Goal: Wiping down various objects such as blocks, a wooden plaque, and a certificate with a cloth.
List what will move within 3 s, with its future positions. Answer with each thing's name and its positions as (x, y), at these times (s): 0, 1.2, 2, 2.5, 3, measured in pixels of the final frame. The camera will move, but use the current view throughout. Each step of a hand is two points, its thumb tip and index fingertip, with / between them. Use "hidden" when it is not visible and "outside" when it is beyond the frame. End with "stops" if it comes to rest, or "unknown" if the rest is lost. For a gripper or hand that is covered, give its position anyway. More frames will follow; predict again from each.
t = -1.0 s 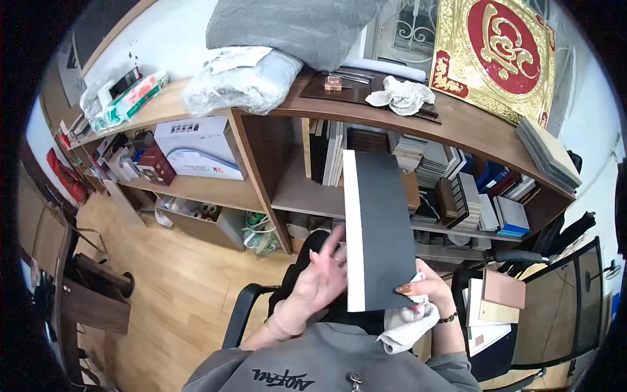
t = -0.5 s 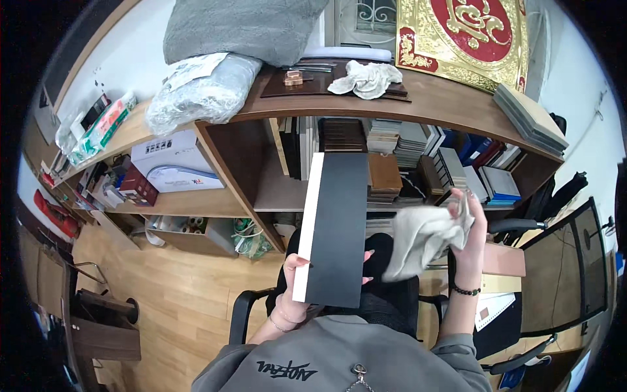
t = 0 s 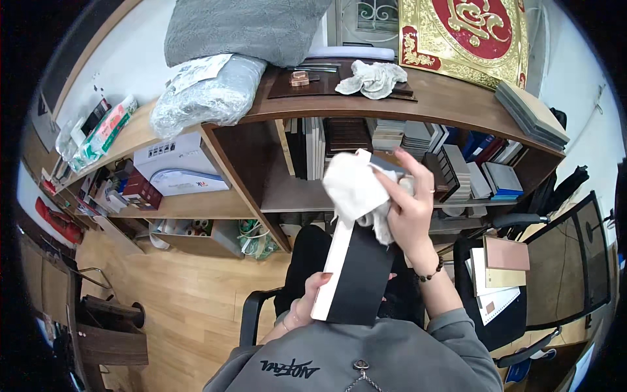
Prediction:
black and white box with red icons: (360, 250) (351, 223) (329, 220) (298, 225) (365, 200)
white cloth: (362, 191) (313, 244) (294, 264) (299, 261) (376, 259)
left hand: (318, 268)/(358, 262) (317, 285)/(337, 269) (273, 301)/(322, 261) (267, 281)/(305, 244) (363, 279)/(352, 214)
right hand: (389, 189)/(390, 163) (354, 253)/(326, 242) (338, 293)/(307, 276) (339, 279)/(311, 265) (371, 235)/(367, 214)

